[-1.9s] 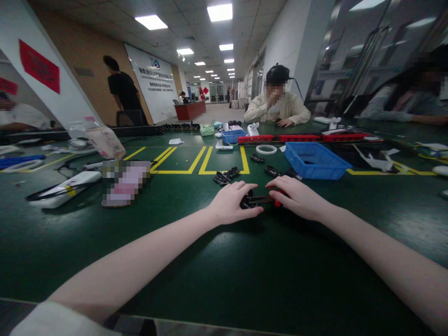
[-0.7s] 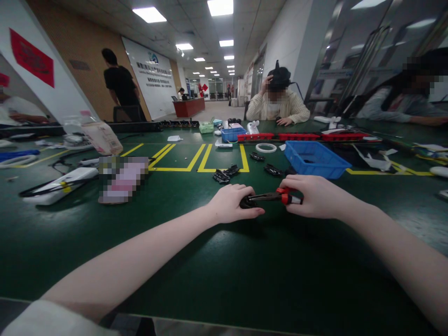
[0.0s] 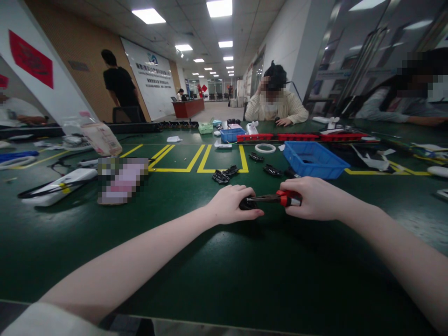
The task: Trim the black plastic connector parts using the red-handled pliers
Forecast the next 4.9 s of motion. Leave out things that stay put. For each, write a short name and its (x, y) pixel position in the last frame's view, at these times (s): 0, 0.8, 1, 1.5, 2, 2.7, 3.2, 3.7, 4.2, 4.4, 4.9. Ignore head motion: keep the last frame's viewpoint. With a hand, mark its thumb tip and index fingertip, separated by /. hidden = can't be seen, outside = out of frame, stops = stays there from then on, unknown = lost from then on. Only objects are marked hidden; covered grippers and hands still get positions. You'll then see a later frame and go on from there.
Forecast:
red-handled pliers: (282, 197) (285, 195) (287, 194) (287, 193) (282, 194) (276, 192) (276, 193) (276, 195) (276, 193) stops
left hand: (264, 214)/(253, 203) (262, 213)/(252, 203) (261, 211)/(252, 204) (262, 211)/(258, 201) (260, 211)/(266, 193) (262, 207)/(253, 206) (261, 208)/(261, 198) (259, 209)/(265, 193) (258, 207)/(264, 192) (259, 206)/(264, 192) (257, 200)/(263, 183)
right hand: (286, 208)/(288, 204) (288, 206)/(292, 201) (289, 204)/(292, 199) (290, 203)/(293, 199) (286, 201)/(286, 198) (277, 195)/(274, 195) (274, 196)/(275, 195) (275, 198)/(277, 197) (276, 195)/(276, 195) (276, 195)/(276, 195) (273, 197)/(274, 195)

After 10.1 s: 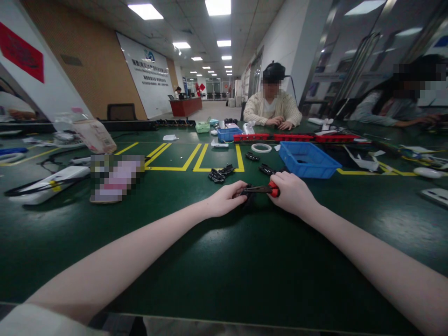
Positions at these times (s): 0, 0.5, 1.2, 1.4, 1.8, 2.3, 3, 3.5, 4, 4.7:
black plastic connector: (243, 193) (246, 194) (243, 203) stops
left hand: (247, 198)/(251, 194) (247, 200)/(253, 196) (245, 193)/(252, 204) stops
right hand: (272, 191)/(272, 189) (270, 194)/(275, 193) (269, 201)/(275, 200) (270, 201)/(275, 200) (270, 201)/(275, 199) (269, 202)/(275, 200) (270, 200)/(275, 199) (270, 200)/(276, 199) (270, 201)/(275, 200) (270, 199)/(273, 195)

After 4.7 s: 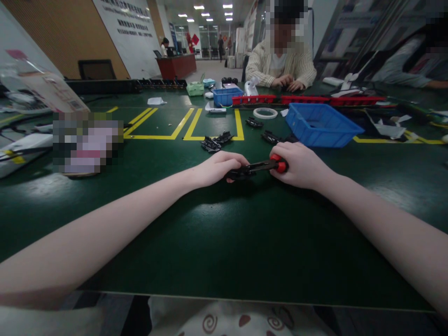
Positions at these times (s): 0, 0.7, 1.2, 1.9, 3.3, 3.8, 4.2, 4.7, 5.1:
red-handled pliers: (277, 164) (277, 163) (276, 163) (282, 174) (271, 180) (273, 181) (272, 183) stops
black plastic connector: (239, 174) (234, 181) (234, 181) (228, 186) (223, 186) (224, 184) (225, 186) (228, 188) (228, 184)
left hand: (242, 164)/(251, 173) (237, 176)/(241, 180) (240, 182)/(243, 177) (228, 191)/(239, 183) (229, 195)/(231, 182) (230, 194)/(232, 179) (232, 199)/(233, 184) (232, 201)/(234, 182) (223, 190)/(230, 165)
right hand: (272, 170)/(276, 166) (263, 170)/(273, 161) (273, 165)/(275, 159) (289, 184)/(291, 162) (279, 192)/(280, 171) (281, 189)/(287, 167) (280, 195)/(280, 173) (278, 196)/(276, 178) (278, 196)/(277, 178)

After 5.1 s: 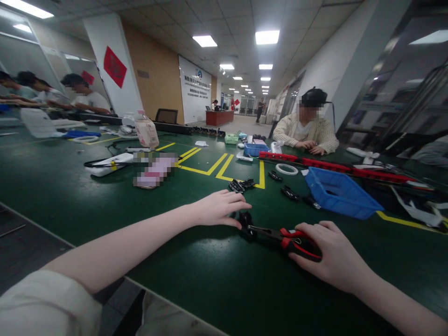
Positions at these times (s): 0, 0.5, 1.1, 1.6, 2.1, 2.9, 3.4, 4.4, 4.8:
left hand: (241, 229)/(251, 208) (245, 242)/(262, 213) (246, 242)/(259, 223) (246, 244)/(257, 224) (243, 244)/(257, 224) (244, 247)/(255, 227) stops

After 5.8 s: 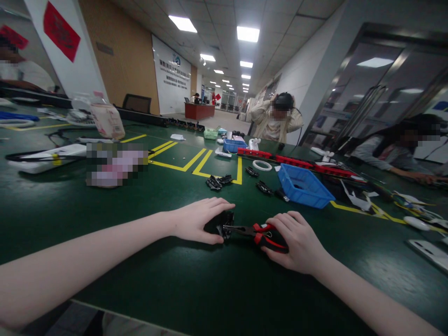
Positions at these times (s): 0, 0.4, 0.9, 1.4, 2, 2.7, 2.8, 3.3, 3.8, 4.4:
left hand: (221, 241)/(238, 207) (227, 247)/(237, 209) (225, 245)/(232, 212) (225, 244)/(235, 208) (226, 247)/(237, 212) (227, 245)/(233, 211) (227, 244)/(233, 212) (228, 243)/(234, 214) (228, 246)/(236, 213) (50, 119)/(99, 99)

